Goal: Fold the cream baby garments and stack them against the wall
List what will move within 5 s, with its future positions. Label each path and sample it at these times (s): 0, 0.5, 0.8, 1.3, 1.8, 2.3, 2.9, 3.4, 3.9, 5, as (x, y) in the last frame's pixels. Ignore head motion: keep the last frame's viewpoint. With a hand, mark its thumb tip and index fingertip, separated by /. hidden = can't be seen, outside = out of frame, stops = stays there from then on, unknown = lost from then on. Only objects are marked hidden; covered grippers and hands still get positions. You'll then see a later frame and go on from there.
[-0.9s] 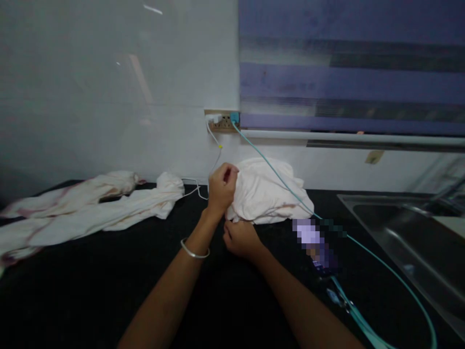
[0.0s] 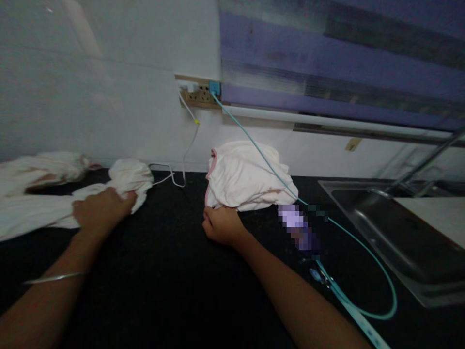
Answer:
cream baby pants: (76, 207) (65, 221) (49, 230) (54, 253) (110, 261) (65, 309) (152, 267) (159, 285) (167, 307) (189, 327)
left hand: (134, 197)/(114, 200) (136, 203)/(119, 213) (136, 211)/(119, 220) (151, 208)/(142, 202) (221, 258)/(219, 251) (218, 247)/(218, 247) (228, 247)/(228, 245) (229, 248)/(237, 246) (251, 292)/(260, 288) (197, 253)/(187, 270)
right hand: (206, 220)/(208, 217) (206, 221)/(207, 217) (206, 221)/(207, 217) (206, 219)/(206, 216) (203, 220)/(200, 212) (215, 218)/(212, 212) (260, 224)/(254, 217) (246, 229)/(232, 220) (220, 248)/(218, 228) (217, 241)/(223, 250)

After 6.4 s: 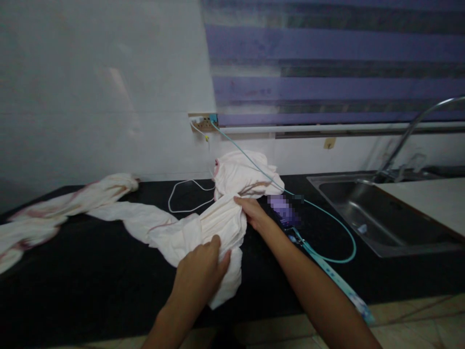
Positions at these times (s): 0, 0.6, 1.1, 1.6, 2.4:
cream baby pants: (198, 237) (208, 244) (208, 244) (216, 242) (216, 244)
left hand: (225, 252)/(218, 249) (261, 295)/(281, 283) (263, 284)/(264, 270) (275, 290)/(288, 263) (267, 276)/(271, 263)
right hand: (233, 199)/(233, 203) (238, 211)/(238, 207) (241, 204)/(237, 207) (257, 204)/(257, 196) (241, 205)/(249, 196)

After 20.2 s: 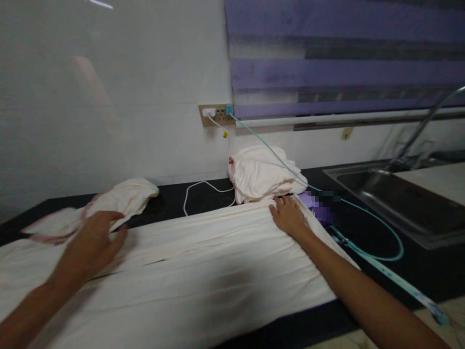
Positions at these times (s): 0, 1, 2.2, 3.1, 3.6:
cream baby pants: (182, 271) (216, 262) (241, 254) stops
left hand: (132, 224)/(128, 219) (273, 212)/(272, 211) (296, 202)/(293, 204) stops
right hand: (272, 207)/(276, 198) (309, 235)/(303, 234) (311, 239)/(309, 238) (303, 239)/(299, 227) (307, 241)/(306, 233)

